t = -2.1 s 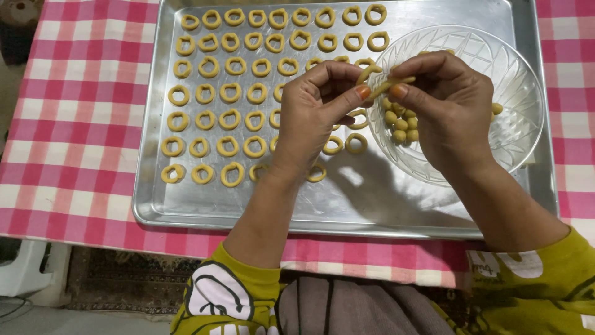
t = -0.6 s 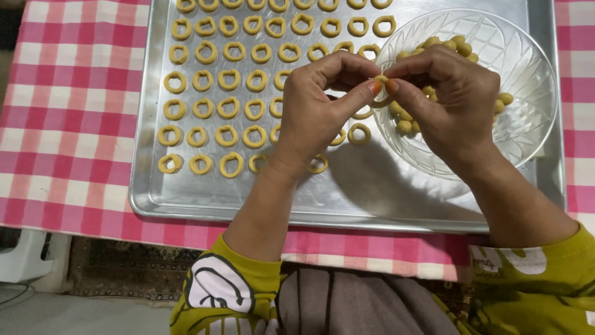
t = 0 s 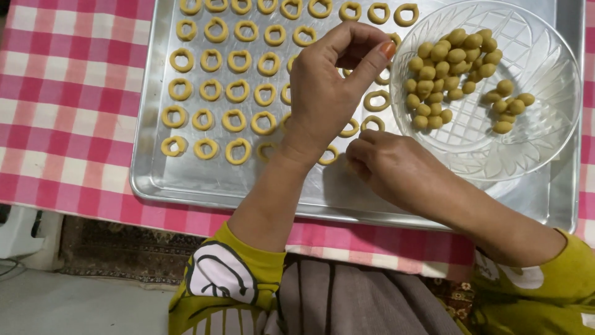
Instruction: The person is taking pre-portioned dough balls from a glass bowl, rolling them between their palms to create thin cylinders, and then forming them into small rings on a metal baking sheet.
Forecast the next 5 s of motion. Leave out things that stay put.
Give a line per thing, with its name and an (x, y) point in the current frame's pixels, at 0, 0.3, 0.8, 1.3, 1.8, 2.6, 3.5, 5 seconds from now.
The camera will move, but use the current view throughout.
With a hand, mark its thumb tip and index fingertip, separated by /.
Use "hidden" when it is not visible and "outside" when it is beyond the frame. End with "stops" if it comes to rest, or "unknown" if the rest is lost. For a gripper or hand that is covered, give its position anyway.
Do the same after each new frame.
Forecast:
yellow dough piece: (368, 139) (353, 157) (352, 158) (353, 155) (362, 154) stops
left hand: (391, 47)/(388, 49) (393, 53)/(391, 53) (393, 53)/(391, 57) (397, 57)/(395, 59) (398, 59)/(396, 59) (402, 66)/(402, 67) (344, 26)/(401, 9) (297, 38)/outside
right hand: (351, 160)/(365, 168) (371, 151)/(356, 149) (355, 169)/(367, 155) (365, 147)/(375, 158) (368, 128)/(372, 144) (435, 72)/(432, 68) (362, 114)/(372, 106) (331, 215)/(337, 100)

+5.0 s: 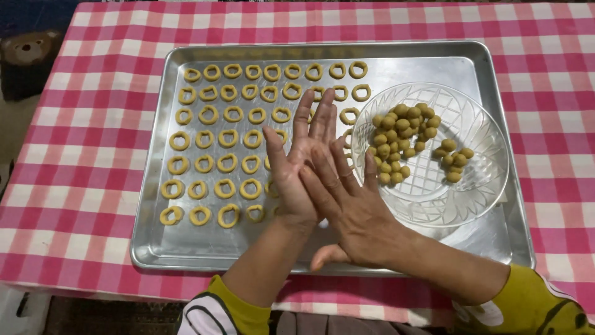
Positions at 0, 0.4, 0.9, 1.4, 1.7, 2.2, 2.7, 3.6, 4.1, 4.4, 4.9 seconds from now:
yellow dough piece: hidden hidden (343, 167) (330, 166) (333, 166) (318, 170) hidden hidden hidden hidden (312, 150)
left hand: (266, 131)/(312, 89) (280, 130)/(333, 94) (300, 122)/(366, 108) (269, 124)/(347, 97) (273, 120)/(358, 98) (264, 123)/(345, 97) (263, 121)/(340, 97) (263, 119)/(342, 95) (254, 102)/(330, 74) (251, 112)/(323, 86) (258, 106)/(344, 80)
right hand: (309, 268)/(305, 169) (318, 249)/(318, 151) (334, 211)/(346, 114) (327, 237)/(328, 137) (328, 226)/(334, 128) (325, 251)/(315, 154) (318, 234)/(308, 147) (325, 244)/(308, 155) (317, 242)/(295, 151) (317, 242)/(296, 154) (334, 216)/(311, 126)

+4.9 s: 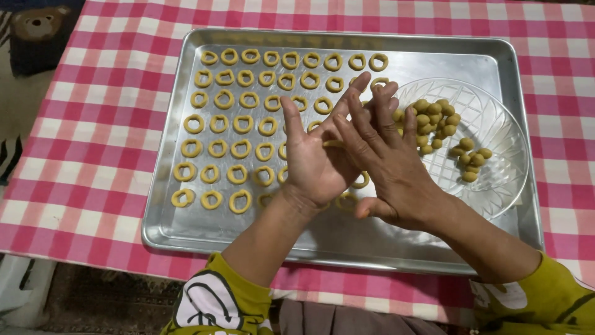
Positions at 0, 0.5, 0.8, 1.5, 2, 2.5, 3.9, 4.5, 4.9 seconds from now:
yellow dough piece: (335, 144) (333, 146) (332, 146) (330, 148) (322, 145) (322, 146) (348, 159) (391, 125) (358, 130)
left hand: (283, 95)/(371, 75) (270, 100)/(351, 74) (271, 99)/(355, 75) (274, 100)/(365, 78) (275, 99)/(366, 79) (277, 98)/(363, 78) (294, 98)/(381, 85) (385, 134)/(387, 132) (351, 113)/(347, 101)
right hand: (354, 212)/(336, 119) (330, 248)/(308, 157) (330, 239)/(308, 152) (339, 220)/(328, 134) (336, 215)/(327, 132) (338, 218)/(323, 131) (377, 188)/(358, 106) (407, 123)/(392, 115) (371, 157)/(373, 146)

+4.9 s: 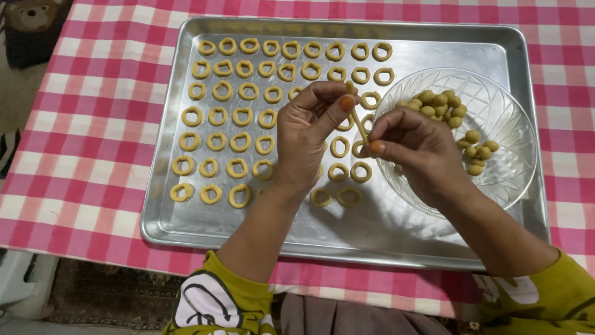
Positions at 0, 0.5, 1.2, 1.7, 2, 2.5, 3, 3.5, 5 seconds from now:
yellow dough piece: (359, 121) (379, 127) (384, 132) (380, 133) (378, 129) (312, 154) (187, 213) (166, 215) (181, 222)
left hand: (351, 103)/(347, 90) (368, 117)/(366, 107) (377, 130)/(379, 123) (375, 139)/(377, 118) (375, 130)/(375, 112) (328, 156)/(318, 139) (195, 214)/(186, 205) (170, 215)/(166, 205) (350, 100)/(370, 92)
right hand: (372, 148)/(374, 138) (400, 127)/(400, 117) (391, 127)/(387, 119) (385, 129)/(387, 123) (386, 125)/(387, 116) (337, 147)/(339, 139) (208, 208)/(210, 203) (191, 210)/(194, 210) (416, 117)/(424, 114)

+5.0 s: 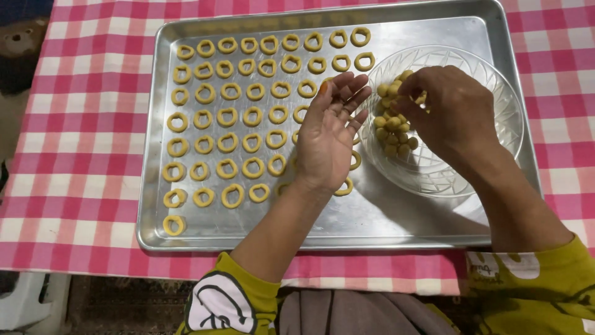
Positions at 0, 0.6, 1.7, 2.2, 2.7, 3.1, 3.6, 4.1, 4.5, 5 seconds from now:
yellow dough piece: hidden hidden hidden (330, 138) (325, 138) (346, 144) (345, 144) (344, 144) (344, 144) hidden
left hand: (327, 87)/(348, 78) (261, 97)/(322, 49) (258, 96)/(339, 53) (266, 93)/(357, 56) (266, 94)/(347, 54) (278, 95)/(374, 65) (271, 93)/(360, 60) (269, 90)/(356, 60) (270, 88)/(363, 59) (267, 93)/(352, 60)
right hand: (399, 99)/(406, 94) (317, 246)/(316, 133) (326, 250)/(309, 149) (328, 217)/(331, 111) (319, 219)/(331, 115) (336, 204)/(352, 95) (328, 234)/(321, 126) (328, 220)/(325, 121) (356, 198)/(360, 85) (330, 247)/(306, 158)

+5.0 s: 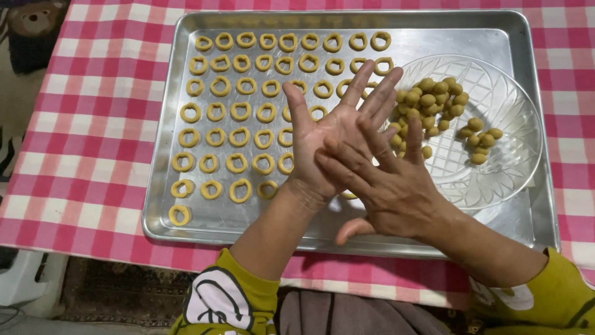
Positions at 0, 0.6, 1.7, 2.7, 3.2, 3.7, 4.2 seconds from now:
yellow dough piece: hidden hidden (359, 145) (336, 149) (340, 140) (335, 158) (357, 149)
left hand: (285, 86)/(372, 60) (283, 83)/(374, 57) (291, 80)/(397, 60) (283, 80)/(379, 55) (283, 82)/(390, 57) (281, 80)/(377, 54) (285, 81)/(392, 57)
right hand: (334, 247)/(318, 155) (340, 225)/(333, 127) (360, 190)/(355, 95) (332, 238)/(314, 150) (346, 210)/(338, 119) (331, 231)/(309, 156) (380, 181)/(384, 67)

